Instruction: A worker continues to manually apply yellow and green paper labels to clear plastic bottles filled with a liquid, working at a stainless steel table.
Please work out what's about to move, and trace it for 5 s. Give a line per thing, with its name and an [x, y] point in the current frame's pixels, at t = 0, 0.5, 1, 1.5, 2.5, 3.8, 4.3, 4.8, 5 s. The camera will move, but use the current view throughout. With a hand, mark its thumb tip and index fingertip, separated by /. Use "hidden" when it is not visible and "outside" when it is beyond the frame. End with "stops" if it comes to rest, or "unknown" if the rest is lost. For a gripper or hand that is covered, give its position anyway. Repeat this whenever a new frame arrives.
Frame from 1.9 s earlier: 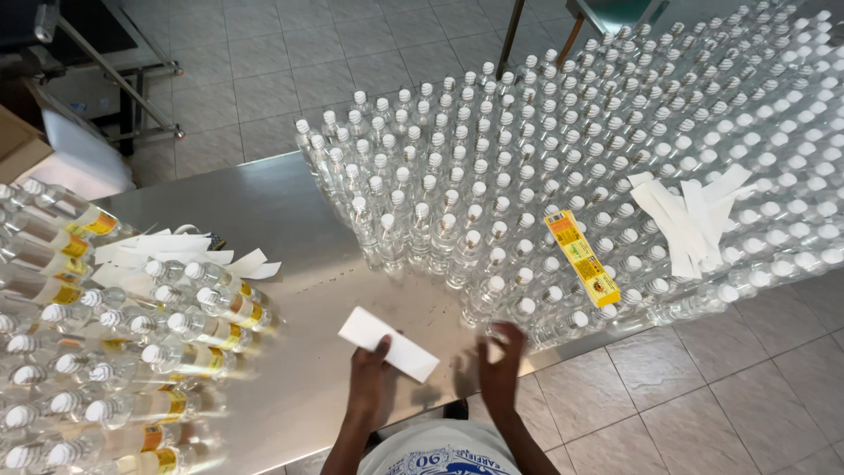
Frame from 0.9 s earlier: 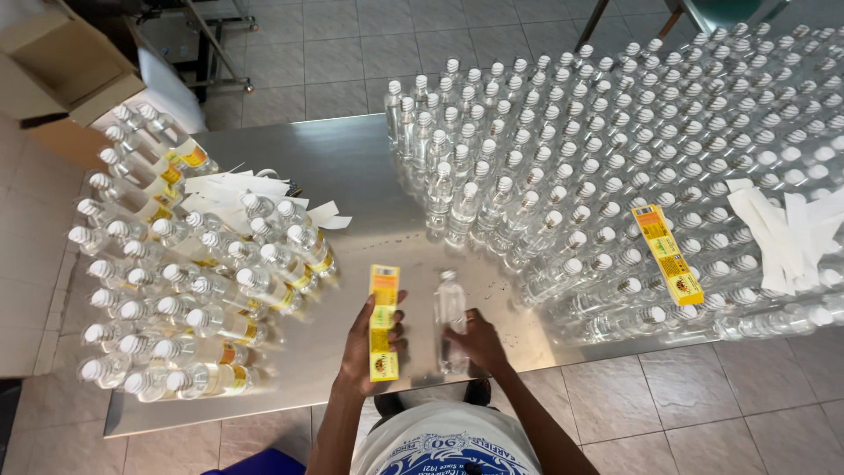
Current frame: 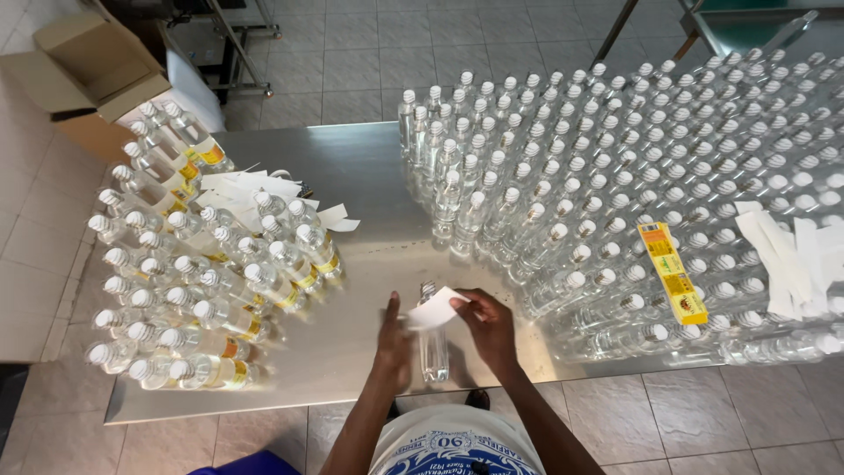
yellow and green label: [433, 310] [462, 336] [474, 333] [462, 301] [472, 294] [471, 318] [479, 292] [468, 319] [460, 341]
white label backing strip: [433, 310] [462, 336] [474, 333] [462, 301] [472, 294] [463, 310] [450, 291] [474, 325] [454, 342]
left hand: [394, 295]/[409, 312] [441, 300]/[449, 298] [451, 304]/[457, 295] [471, 305]/[461, 283] [478, 321]/[455, 270] [454, 316]/[440, 304] [421, 311]/[405, 292] [448, 322]/[441, 277] [448, 322]/[445, 282]
right hand: [454, 310]/[453, 298] [469, 310]/[470, 286] [487, 299]/[484, 302] [488, 299]/[487, 295] [506, 304]/[510, 296] [458, 331]/[455, 307] [518, 303]/[512, 302] [493, 313]/[491, 291] [472, 326]/[468, 322]

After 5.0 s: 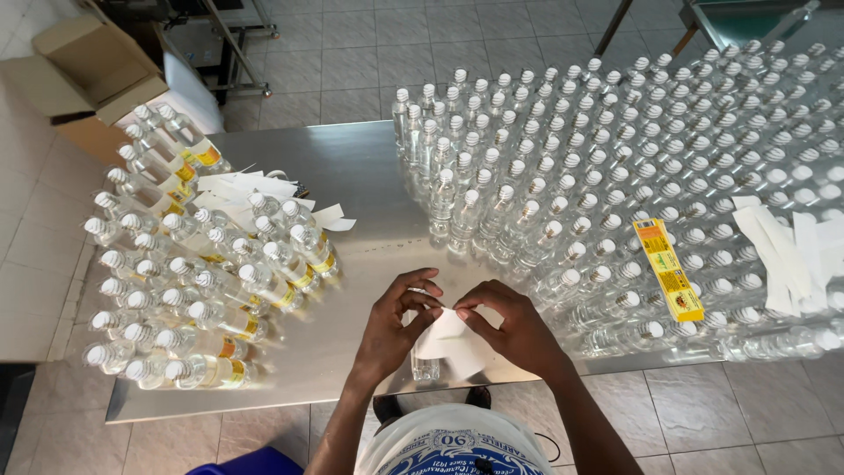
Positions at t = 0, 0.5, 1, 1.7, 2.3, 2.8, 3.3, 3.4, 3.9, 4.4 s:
yellow and green label: [451, 338] [436, 292] [455, 316] [462, 309] [449, 323] [488, 302] [437, 319] [423, 328] [423, 347] [426, 350]
white label backing strip: [446, 339] [432, 290] [439, 313] [433, 314] [418, 311] [405, 328] [388, 346] [384, 347] [373, 350] [381, 351]
left hand: [439, 319]/[436, 279] [458, 332]/[459, 305] [416, 306]/[426, 305] [402, 354]/[424, 323] [452, 337]/[444, 345] [410, 341]/[416, 332] [425, 377]/[415, 349] [417, 367]/[405, 359] [404, 359]/[396, 374] [406, 359]/[400, 372]
right hand: [464, 323]/[459, 319] [470, 315]/[463, 311] [476, 320]/[470, 316] [492, 317]/[486, 315] [487, 328]/[492, 297] [526, 306]/[531, 295] [450, 327]/[451, 329] [445, 334]/[447, 338] [445, 352]/[451, 360] [441, 357]/[454, 362]

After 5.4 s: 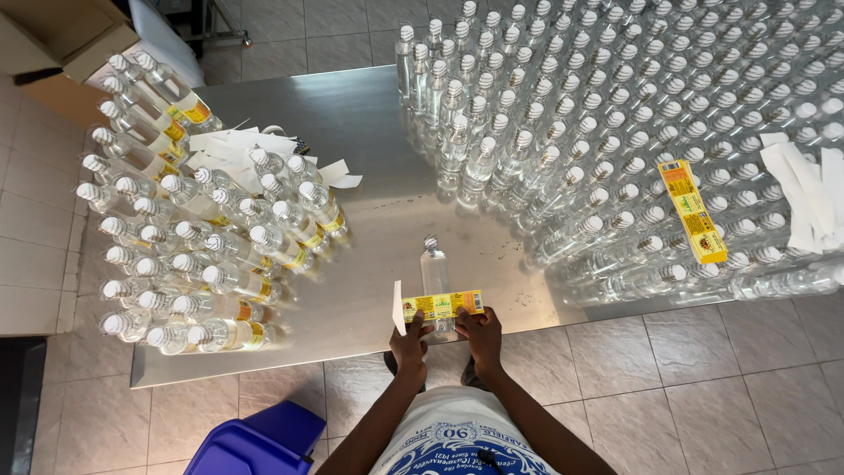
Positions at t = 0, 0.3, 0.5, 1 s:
right hand: [459, 309]/[468, 313] [459, 312]/[469, 313] [455, 316]/[480, 304] [421, 306]/[448, 285]

